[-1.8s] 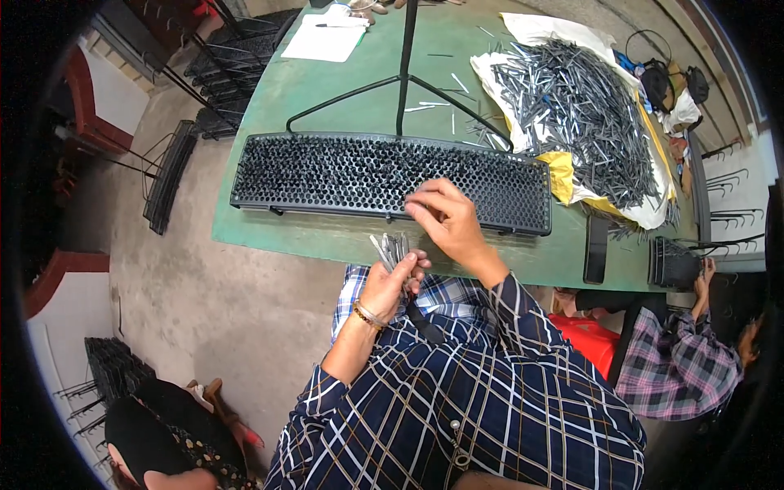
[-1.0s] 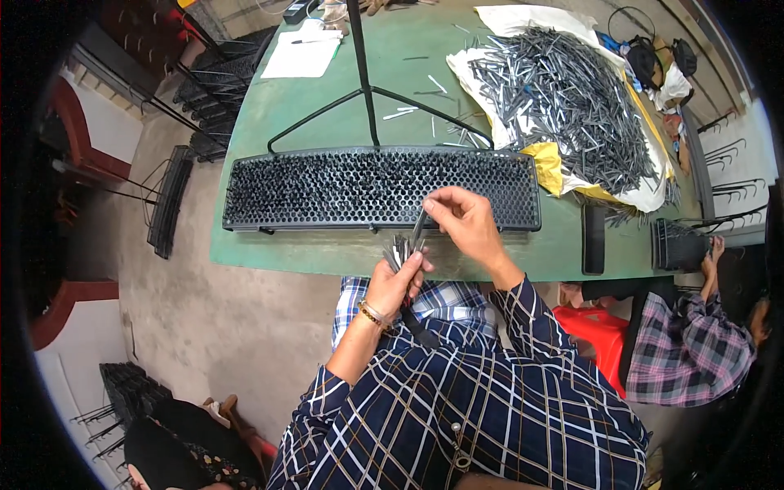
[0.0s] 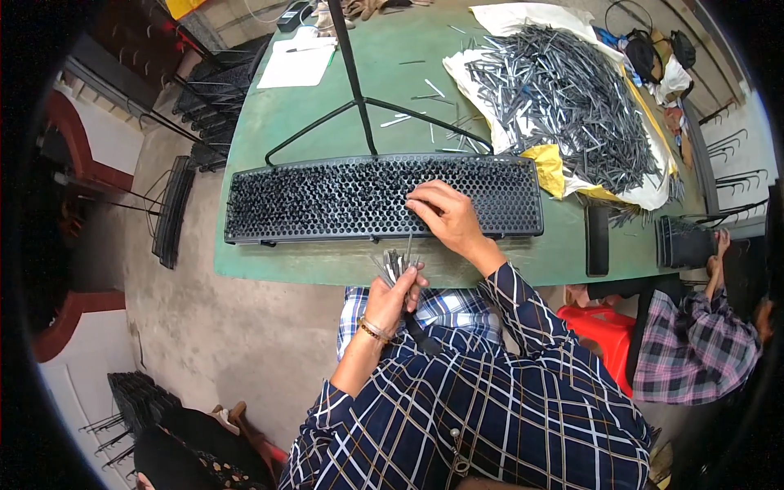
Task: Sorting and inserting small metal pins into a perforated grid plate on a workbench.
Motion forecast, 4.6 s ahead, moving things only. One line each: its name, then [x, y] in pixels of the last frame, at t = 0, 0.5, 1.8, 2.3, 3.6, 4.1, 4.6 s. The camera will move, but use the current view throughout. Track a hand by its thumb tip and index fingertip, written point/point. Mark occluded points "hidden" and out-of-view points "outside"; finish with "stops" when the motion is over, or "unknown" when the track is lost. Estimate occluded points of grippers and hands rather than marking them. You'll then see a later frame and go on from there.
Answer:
bundle of thin metal pins: [396, 267] [397, 267] [395, 266] [408, 262] [405, 254] [409, 246] [413, 253]
left hand: [413, 269]/[422, 268] [413, 269]/[423, 269] [411, 266]/[423, 265] [422, 264]/[431, 262] [423, 254]/[432, 248] [430, 246]/[438, 243] [434, 253]/[441, 253]
right hand: [415, 205]/[415, 198] [414, 209]/[413, 200] [412, 206]/[410, 199] [431, 211]/[429, 204] [423, 227]/[421, 221] [448, 192]/[446, 184] [440, 181]/[439, 171]

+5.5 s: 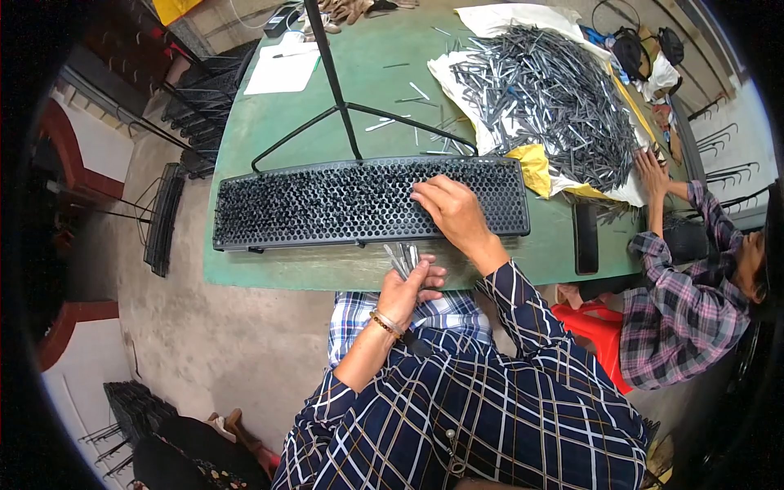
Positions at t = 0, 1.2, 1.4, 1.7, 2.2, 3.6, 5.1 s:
right hand: [420, 197]/[420, 185] [418, 196]/[415, 184] [417, 199]/[415, 189] [422, 197]/[421, 187] [424, 199]/[424, 190] [445, 173]/[441, 169] [429, 195]/[426, 183]

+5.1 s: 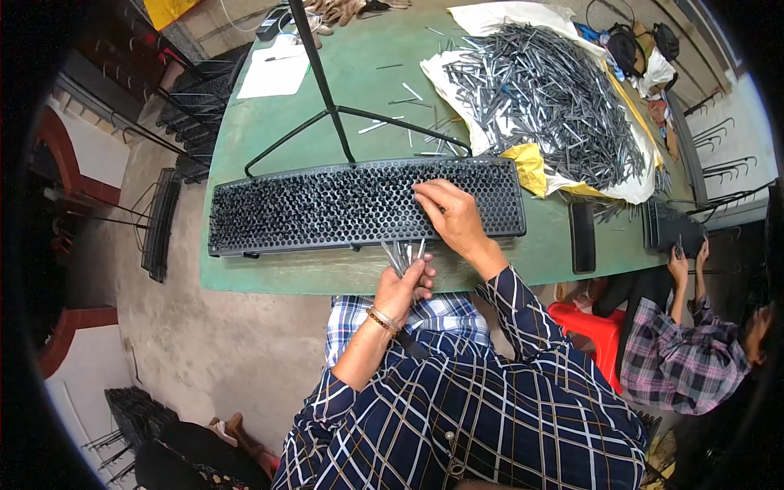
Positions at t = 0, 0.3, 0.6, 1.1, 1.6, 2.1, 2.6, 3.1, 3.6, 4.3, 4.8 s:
small pinch of metal pins: hidden hidden hidden hidden hidden hidden hidden hidden hidden [411, 244] [411, 200]
right hand: [422, 198]/[419, 186] [422, 199]/[418, 187] [421, 205]/[416, 193] [422, 231]/[418, 228] [436, 185]/[432, 180] [437, 185]/[433, 179] [431, 192]/[428, 182] [428, 199]/[426, 186] [424, 234]/[422, 227] [416, 232]/[412, 233] [420, 191]/[421, 188]

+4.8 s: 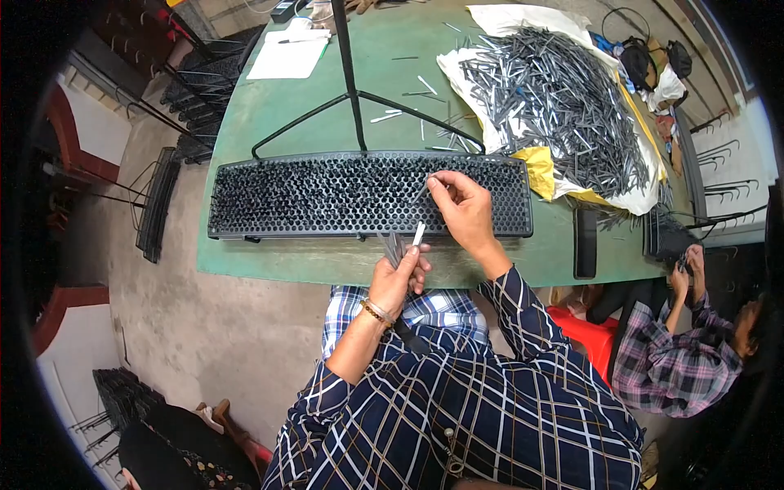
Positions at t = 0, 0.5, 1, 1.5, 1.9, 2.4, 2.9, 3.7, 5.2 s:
small pinch of metal pins: hidden hidden hidden hidden hidden hidden [423, 232] [419, 203] hidden
right hand: [433, 184]/[434, 181] [433, 190]/[435, 185] [424, 197]/[426, 191] [419, 200]/[421, 194] [428, 197]/[431, 190] [429, 199]/[429, 190] [427, 218]/[426, 218] [423, 195]/[424, 190] [426, 209]/[425, 206]

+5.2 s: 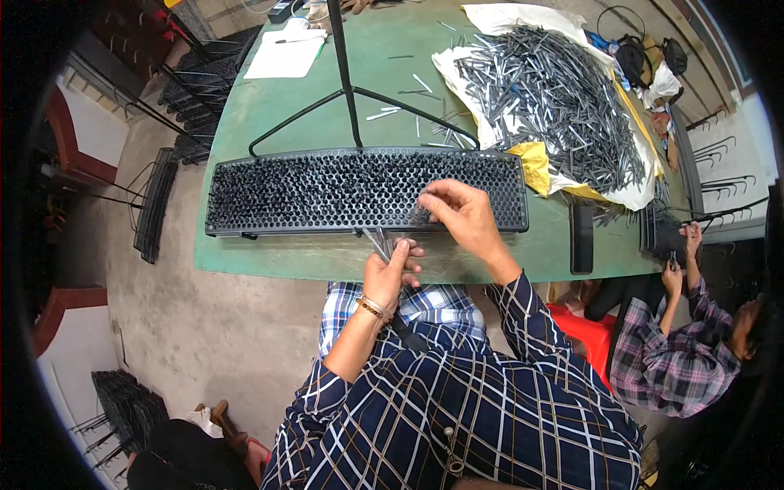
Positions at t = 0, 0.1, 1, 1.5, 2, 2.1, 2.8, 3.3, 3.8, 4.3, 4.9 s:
left hand: [406, 242]/[415, 244] [410, 244]/[418, 246] [416, 256]/[426, 249] [416, 254]/[425, 249] [412, 252]/[421, 249] [411, 251]/[421, 248] [401, 243]/[412, 240] [405, 252]/[413, 244] [396, 247]/[410, 247] [406, 253]/[417, 250] [404, 253]/[415, 249]
right hand: [423, 204]/[422, 201] [423, 194]/[423, 189] [416, 201]/[417, 191] [415, 199]/[411, 188] [414, 199]/[410, 187] [415, 200]/[410, 188] [409, 229]/[407, 223] [400, 193]/[399, 183] [392, 207]/[393, 196] [399, 211]/[397, 207] [396, 203]/[397, 194]

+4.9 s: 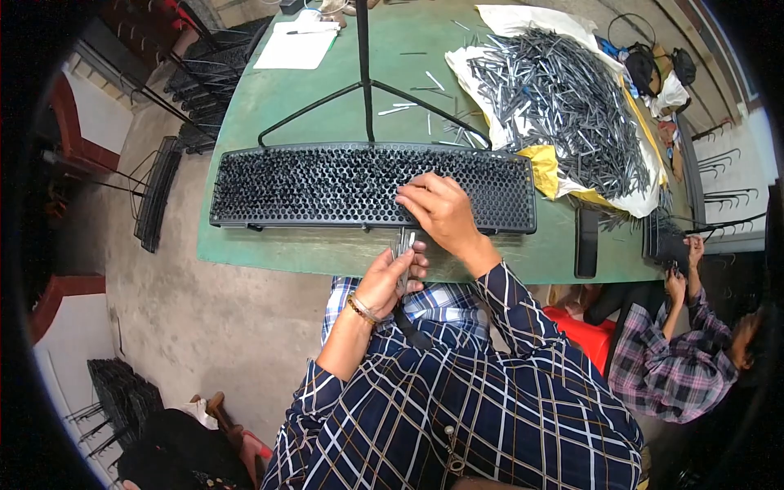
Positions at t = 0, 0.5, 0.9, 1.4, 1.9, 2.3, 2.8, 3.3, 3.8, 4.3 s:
bundle of thin metal pins: [403, 250] [393, 248] [388, 246] [390, 243] [388, 243] [388, 244] [390, 244] stops
left hand: [411, 251]/[421, 247] [403, 244]/[413, 248] [399, 244]/[411, 249] [394, 241]/[410, 241] [393, 242]/[409, 239] [392, 244]/[409, 242] stops
right hand: [405, 200]/[407, 192] [401, 229]/[400, 226] [405, 224]/[403, 223] [404, 224]/[402, 223] [414, 193]/[411, 188] [407, 195]/[405, 186] [402, 208]/[404, 198] [397, 211]/[398, 199] [403, 208]/[400, 197] [406, 231]/[403, 232]

